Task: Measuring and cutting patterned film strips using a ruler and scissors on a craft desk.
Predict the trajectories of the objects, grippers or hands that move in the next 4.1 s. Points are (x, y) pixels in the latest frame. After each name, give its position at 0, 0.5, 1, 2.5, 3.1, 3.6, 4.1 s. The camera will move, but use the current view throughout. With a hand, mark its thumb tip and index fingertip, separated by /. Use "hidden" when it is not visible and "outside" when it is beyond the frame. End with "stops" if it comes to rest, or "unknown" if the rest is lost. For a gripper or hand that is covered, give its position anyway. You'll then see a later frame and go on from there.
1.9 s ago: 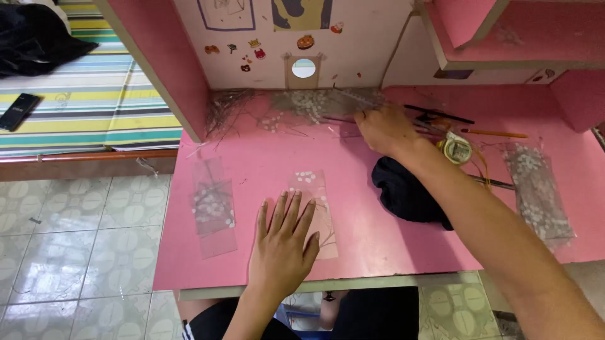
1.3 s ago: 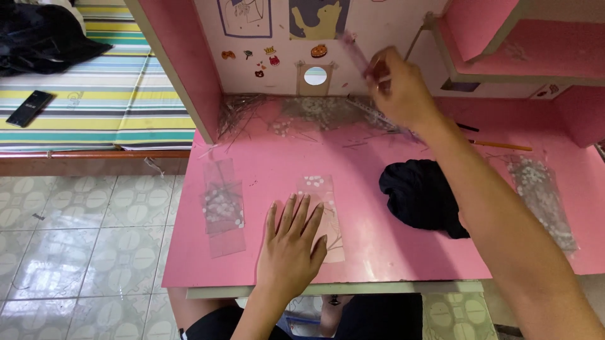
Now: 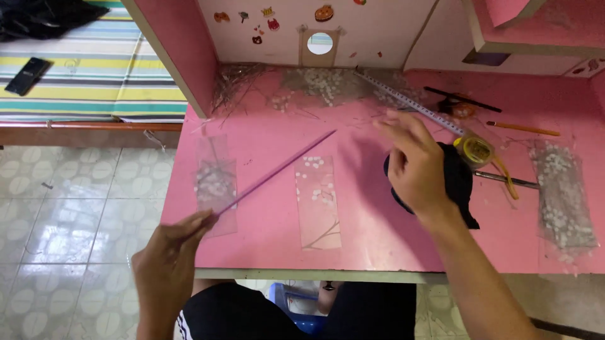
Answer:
pink transparent ruler: (265, 179) (304, 184) (348, 169) (362, 161) stops
left hand: (206, 230)/(202, 230) (252, 226)/(248, 218) (298, 188)/(298, 175) (292, 172)/(287, 165) stops
right hand: (403, 143)/(377, 121) (408, 142)/(407, 152) (338, 180)/(329, 168) (352, 169)/(345, 159) stops

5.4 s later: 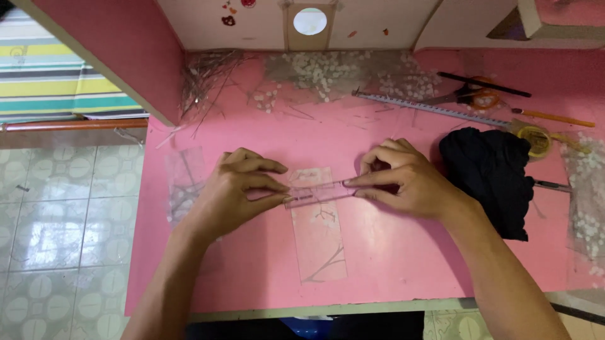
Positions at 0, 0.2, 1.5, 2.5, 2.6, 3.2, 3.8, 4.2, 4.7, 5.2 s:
pink transparent ruler: (367, 184) (365, 207) (398, 274) (400, 277) stops
left hand: (288, 196)/(281, 192) (290, 196)/(290, 189) (305, 295)/(296, 288) (302, 292)/(298, 289) stops
right hand: (355, 193)/(348, 184) (351, 221)/(347, 212) (381, 285)/(374, 263) (377, 284)/(376, 266) stops

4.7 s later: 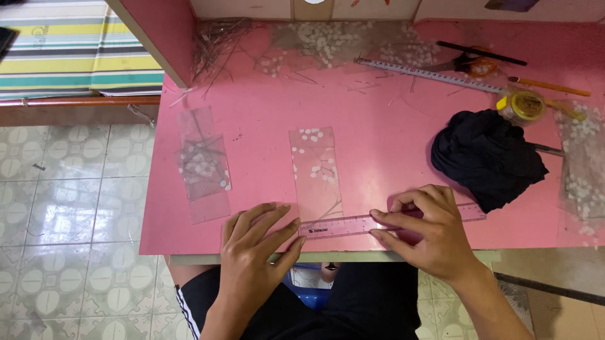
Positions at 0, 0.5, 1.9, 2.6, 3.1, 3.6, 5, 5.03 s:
pink transparent ruler: (393, 221) (393, 220) (394, 221) (393, 223) (394, 223) (389, 242) (325, 173) (325, 174)
clear film strip with white blossom pattern: (316, 176) (316, 176) (316, 176) (316, 176) (316, 176) (301, 150) (308, 160) (308, 160)
left hand: (302, 233)/(299, 228) (301, 231)/(298, 229) (301, 234)/(298, 231) (301, 235)/(302, 220) (319, 188)/(322, 161) (297, 161)/(300, 133) (325, 175)/(320, 140) (326, 176)/(320, 140)
right hand: (372, 231)/(372, 215) (371, 231)/(372, 214) (372, 232)/(372, 218) (372, 233)/(373, 218) (374, 231)/(375, 220) (402, 251)/(399, 226) (334, 230)/(337, 169) (335, 229)/(337, 169)

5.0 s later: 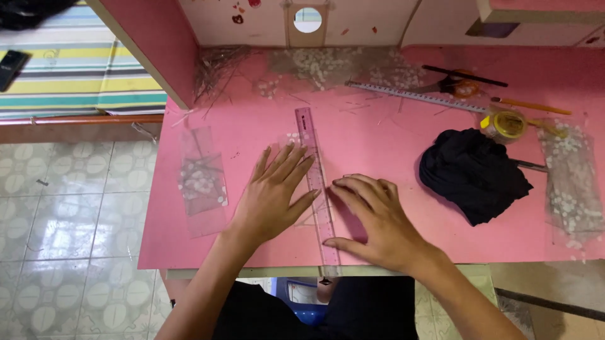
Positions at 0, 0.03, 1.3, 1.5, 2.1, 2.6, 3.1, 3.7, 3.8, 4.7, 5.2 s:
right hand: (326, 246)/(329, 187) (328, 245)/(329, 187) (333, 248)/(329, 201) (332, 249)/(329, 201) (332, 248)/(329, 200) stops

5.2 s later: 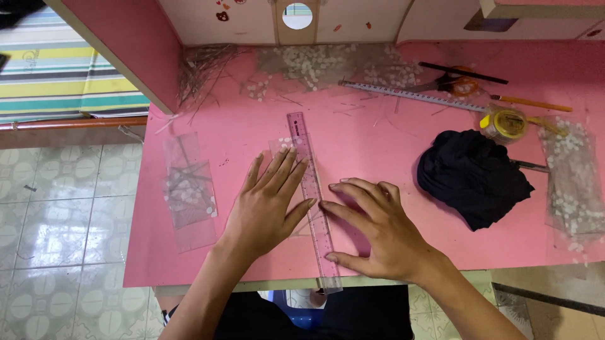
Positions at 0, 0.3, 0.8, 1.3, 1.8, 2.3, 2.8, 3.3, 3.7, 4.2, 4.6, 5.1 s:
right hand: (327, 258)/(323, 204) (328, 257)/(322, 210) (342, 223)/(348, 186) (327, 251)/(336, 191) stops

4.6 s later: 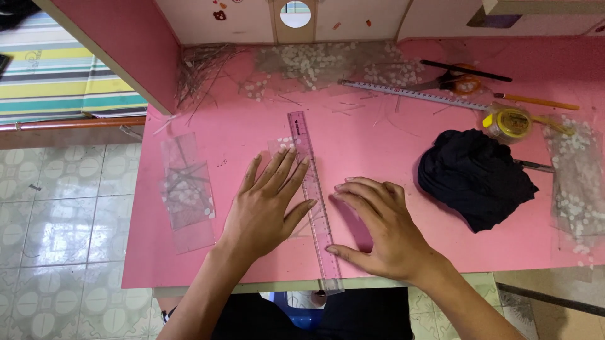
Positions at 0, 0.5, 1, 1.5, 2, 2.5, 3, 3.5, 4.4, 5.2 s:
left hand: (313, 203)/(307, 161) (313, 202)/(308, 160) (314, 203)/(307, 161) (314, 202)/(307, 161) (312, 203)/(306, 161) (312, 202)/(306, 161) (312, 201)/(306, 160) (312, 202)/(305, 161) (313, 201)/(305, 161) (320, 227)/(305, 160)

